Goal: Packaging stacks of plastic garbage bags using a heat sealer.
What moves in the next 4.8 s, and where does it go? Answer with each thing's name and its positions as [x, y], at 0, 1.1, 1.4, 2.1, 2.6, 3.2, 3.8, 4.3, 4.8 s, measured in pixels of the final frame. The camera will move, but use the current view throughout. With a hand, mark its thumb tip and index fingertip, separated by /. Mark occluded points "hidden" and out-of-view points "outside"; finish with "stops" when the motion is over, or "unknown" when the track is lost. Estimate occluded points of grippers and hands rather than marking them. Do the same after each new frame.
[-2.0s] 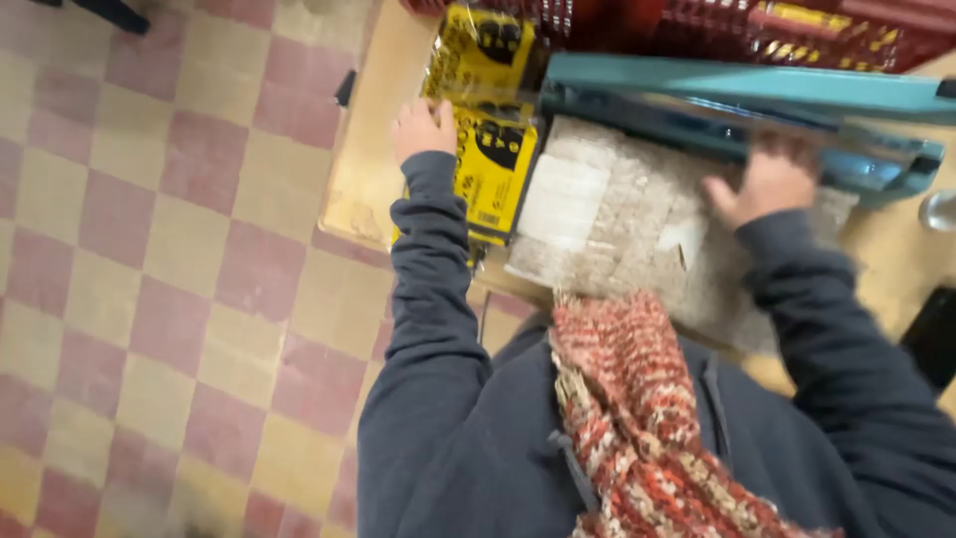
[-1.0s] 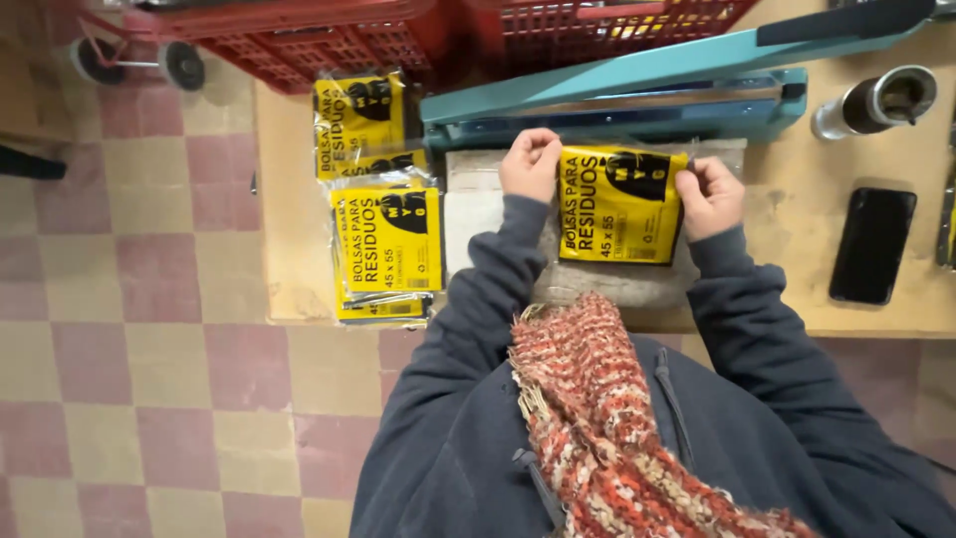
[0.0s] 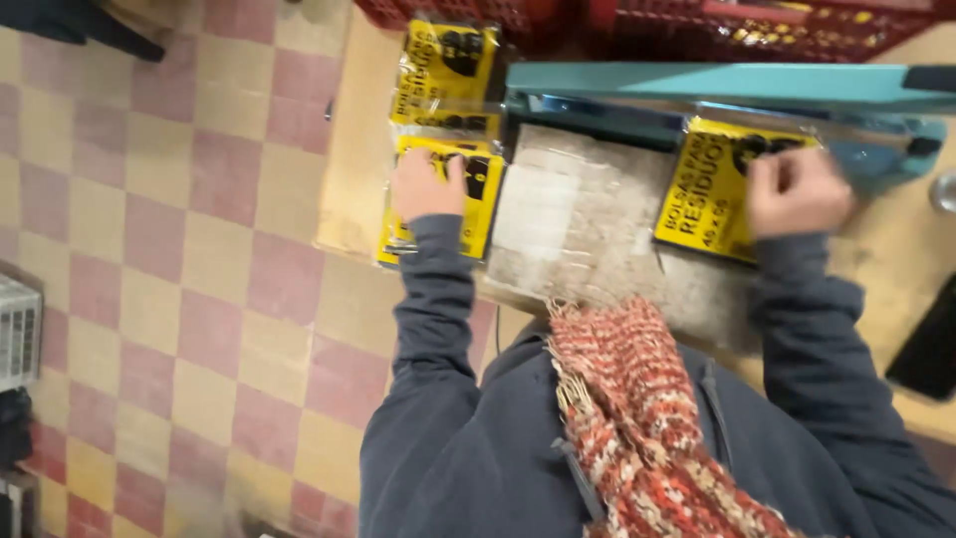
teal heat sealer with lever arm: [732, 102] [732, 102] [732, 102] [732, 102] [732, 102] [732, 102] [732, 102] [740, 106] [691, 112]
yellow garbage bag pack: [729, 190] [791, 203] [774, 204] [772, 190] [764, 198] [756, 214] [763, 206] [787, 165] [787, 165]
yellow garbage bag pack: [448, 202] [642, 198] [651, 183] [636, 164] [625, 172] [627, 187] [634, 176] [632, 162] [620, 153]
left hand: [459, 157]/[434, 158] [596, 128]/[592, 124] [666, 219]/[662, 170] [674, 233]/[680, 156] [684, 211]/[696, 135] [584, 286]/[554, 214] [616, 264]/[615, 199] [684, 195]/[685, 148] [704, 203]/[716, 157]
right hand: [765, 160]/[773, 169] [707, 175]/[715, 173] [711, 172]/[741, 152] [692, 229]/[726, 173] [721, 196]/[755, 139] [786, 246]/[824, 211] [792, 233]/[829, 204] [846, 55]/[862, 56] [794, 77]/[815, 92]

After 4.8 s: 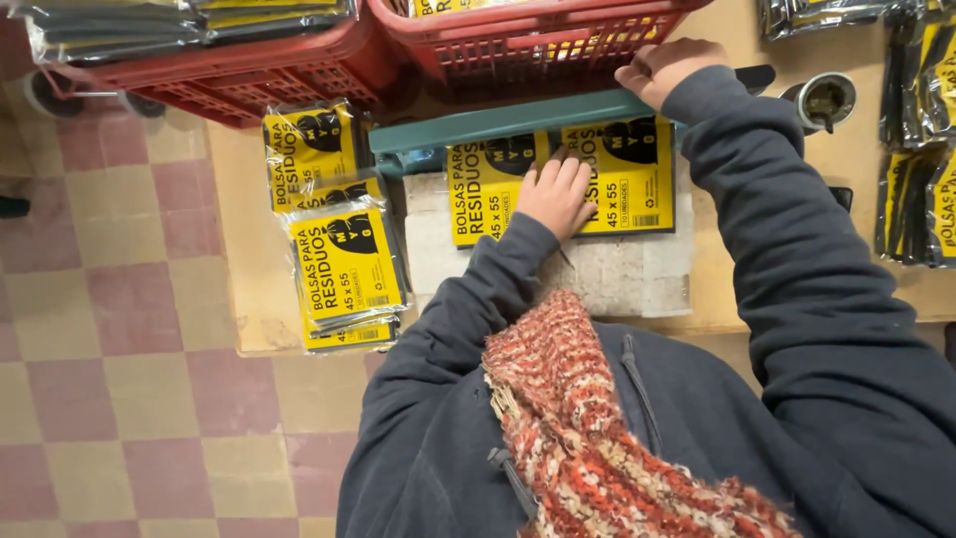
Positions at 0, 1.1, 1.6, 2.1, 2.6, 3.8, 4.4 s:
teal heat sealer with lever arm: [553, 123] [574, 135] [580, 133] [581, 127] [583, 105] [563, 109] [563, 109]
yellow garbage bag pack: [621, 173] [621, 173] [621, 173] [621, 173] [621, 173] [607, 247] [721, 215]
yellow garbage bag pack: [500, 187] [510, 211] [510, 211] [510, 211] [528, 177] [575, 185] hidden
yellow garbage bag pack: [344, 262] [344, 262] [344, 262] [344, 262] [344, 262] [344, 262] [302, 290]
left hand: [593, 207]/[585, 164] [466, 250]/[453, 268] [475, 237]/[457, 238] [487, 219]/[462, 202] [508, 172]/[470, 159] [539, 210]/[535, 187] [347, 262]/[337, 259]
right hand: [622, 72]/[648, 77] [628, 118]/[660, 99] [633, 115]/[664, 97] [635, 107]/[665, 88] [692, 39]/[697, 47] [649, 216]/[650, 196] [768, 194]/[776, 180]

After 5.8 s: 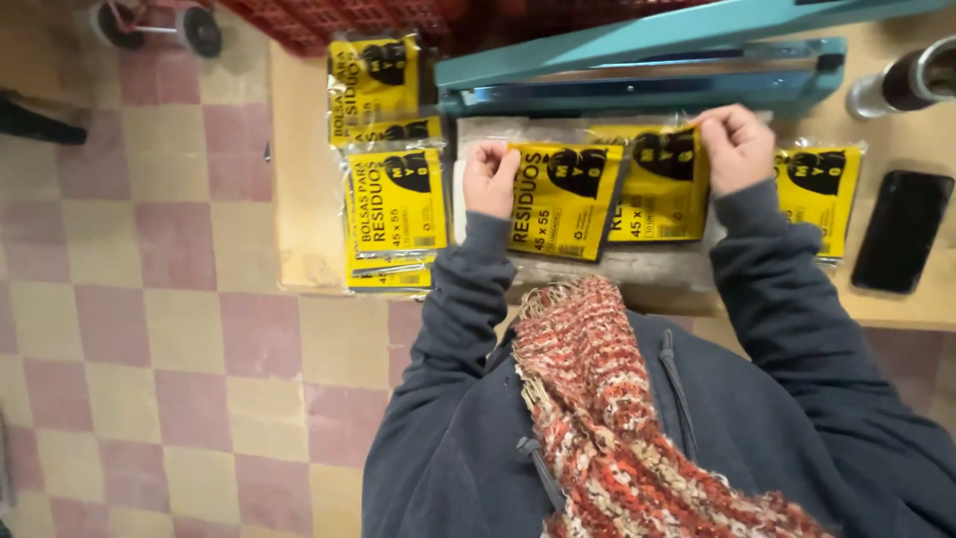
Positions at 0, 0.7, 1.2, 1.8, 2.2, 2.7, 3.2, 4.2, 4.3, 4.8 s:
teal heat sealer with lever arm: [650, 57] [650, 57] [650, 57] [650, 57] [650, 57] [650, 57] [683, 50] [632, 100] stops
yellow garbage bag pack: [660, 182] [683, 144] [687, 144] [683, 152] [682, 156] [680, 164] [712, 143] [689, 169] stops
yellow garbage bag pack: [565, 200] [550, 167] [548, 162] [558, 170] [553, 158] [552, 162] [570, 152] [563, 170] stops
left hand: [514, 152]/[507, 152] [493, 116]/[475, 106] [502, 157]/[468, 141] [500, 127]/[493, 128] [494, 124]/[488, 127] [498, 125]/[492, 130] [550, 140]/[536, 135] [674, 203]/[679, 137] [673, 199]/[683, 130] [686, 225]/[691, 169]
right hand: [705, 123]/[694, 125] [767, 87]/[760, 79] [776, 89]/[766, 85] [770, 91]/[763, 88] [763, 88]/[768, 85] [756, 88]/[777, 81] [793, 42]/[818, 40] [718, 75]/[741, 53] [717, 77]/[740, 57] [721, 80]/[744, 64]

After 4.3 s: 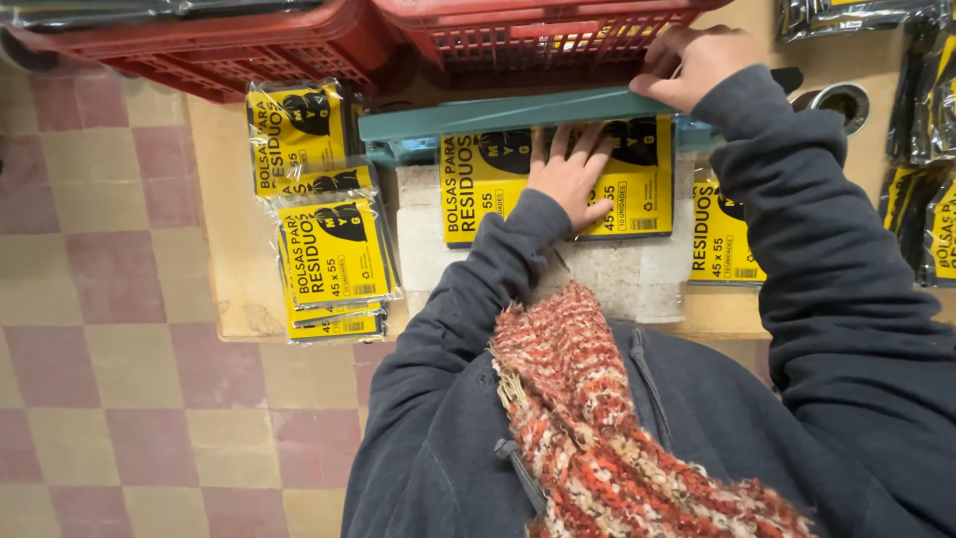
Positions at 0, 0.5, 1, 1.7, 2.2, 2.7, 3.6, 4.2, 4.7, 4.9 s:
teal heat sealer with lever arm: [560, 115] [562, 115] [555, 122] [547, 111] [540, 110] [566, 107] [543, 93] stops
yellow garbage bag pack: [618, 176] [620, 177] [624, 180] [624, 180] [624, 180] [624, 180] [641, 163] [569, 189] [765, 219] [718, 203]
yellow garbage bag pack: [491, 184] [491, 184] [491, 184] [491, 184] [491, 184] [491, 184] [491, 184] [519, 169] hidden hidden
yellow garbage bag pack: [335, 250] [335, 250] [335, 250] [336, 257] [321, 250] [428, 260] [490, 252] [516, 268] [521, 256] [489, 222]
left hand: [610, 204]/[611, 137] [623, 228]/[622, 176] [378, 247]/[368, 260] [287, 224]/[279, 225] [263, 234]/[261, 236] [376, 198]/[375, 195] [485, 179]/[470, 182] [532, 192]/[523, 183] [505, 189]/[503, 174] [455, 181]/[445, 165]
right hand: [636, 85]/[656, 65] [641, 88]/[661, 70] [643, 104]/[671, 96] [644, 90]/[671, 77] [635, 93]/[665, 81] [628, 89]/[660, 78] [673, 147]/[687, 118] [590, 184]/[623, 156] [799, 212]/[814, 187] [758, 195]/[785, 175]

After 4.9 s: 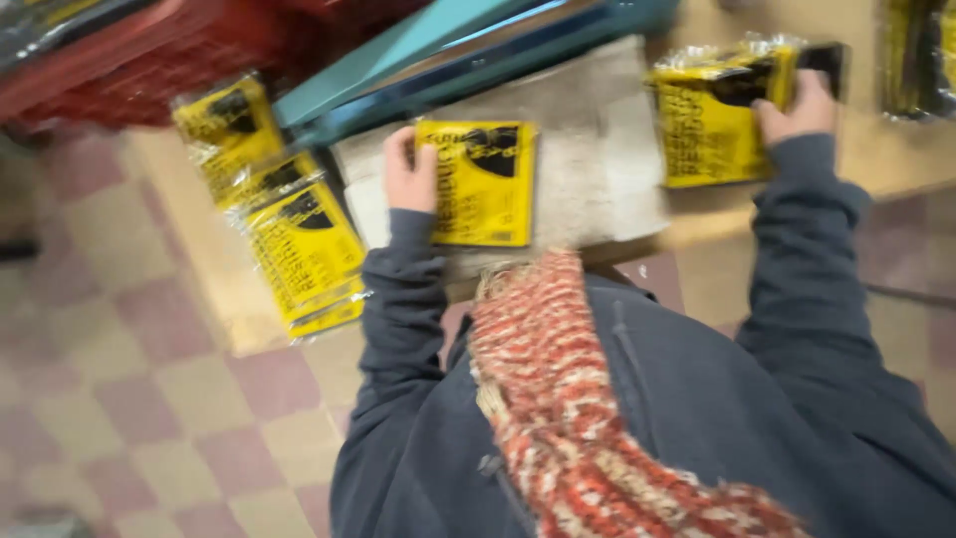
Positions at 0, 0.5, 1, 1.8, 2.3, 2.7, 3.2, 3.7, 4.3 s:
teal heat sealer with lever arm: [478, 57] [478, 57] [478, 57] [478, 57] [478, 57] [478, 57] [509, 4] [517, 40] [518, 49]
yellow garbage bag pack: [721, 120] [743, 135] stops
yellow garbage bag pack: [478, 182] [498, 174] [509, 201] [590, 107] [586, 93] [588, 95] [599, 89] [602, 99] [595, 112]
yellow garbage bag pack: [303, 242] [335, 234] [275, 267] [454, 142] [462, 126] [464, 124] [466, 121] [478, 131] [481, 142]
yellow garbage bag pack: hidden hidden [314, 198] [314, 198] [314, 198] [314, 198] [314, 198] [314, 198] [330, 221]
left hand: [438, 147]/[425, 132] [301, 209]/[285, 217] [296, 251]/[290, 251] [397, 110]/[387, 112] [398, 90]/[389, 110] [399, 92]/[390, 112] [556, 160]/[529, 111] [591, 177]/[585, 114] [309, 191]/[281, 197]
right hand: [768, 103]/[796, 74] [524, 132]/[551, 104] [539, 142]/[532, 132] [642, 19]/[651, 21] outside outside outside outside [632, 2]/outside

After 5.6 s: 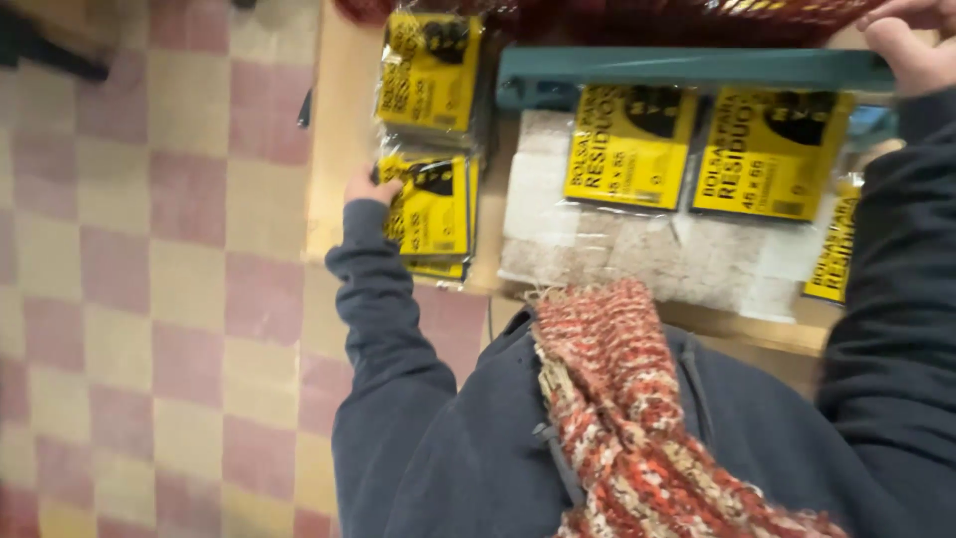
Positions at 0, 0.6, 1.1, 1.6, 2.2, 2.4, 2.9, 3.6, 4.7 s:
teal heat sealer with lever arm: [702, 72] [657, 58] stops
yellow garbage bag pack: [769, 152] [764, 129] [635, 106] [828, 183] [855, 231] stops
yellow garbage bag pack: [629, 145] [645, 119] [628, 172] hidden hidden hidden hidden hidden hidden
yellow garbage bag pack: [426, 205] [431, 175] [431, 175] [431, 175] [411, 192] [415, 197] [415, 220] [584, 151] [578, 132]
yellow garbage bag pack: [465, 212] [465, 212] [465, 212] [465, 212] [465, 212] [468, 188] [429, 192] [697, 166] [703, 138]
left hand: [399, 182]/[382, 169] [614, 119]/[584, 96] [593, 78]/[567, 67] [436, 139]/[427, 126] [389, 179]/[369, 170] [387, 193]/[371, 181] [371, 188]/[365, 177] [544, 81]/[541, 87] [530, 81]/[515, 92]
right hand: [882, 38]/[875, 39] [785, 133]/[813, 116] [663, 102]/[680, 101] [866, 186]/[898, 144] [512, 203]/[504, 176] [455, 185]/[464, 158] [455, 186]/[459, 177] [768, 126]/[792, 112] [773, 99]/[798, 96]

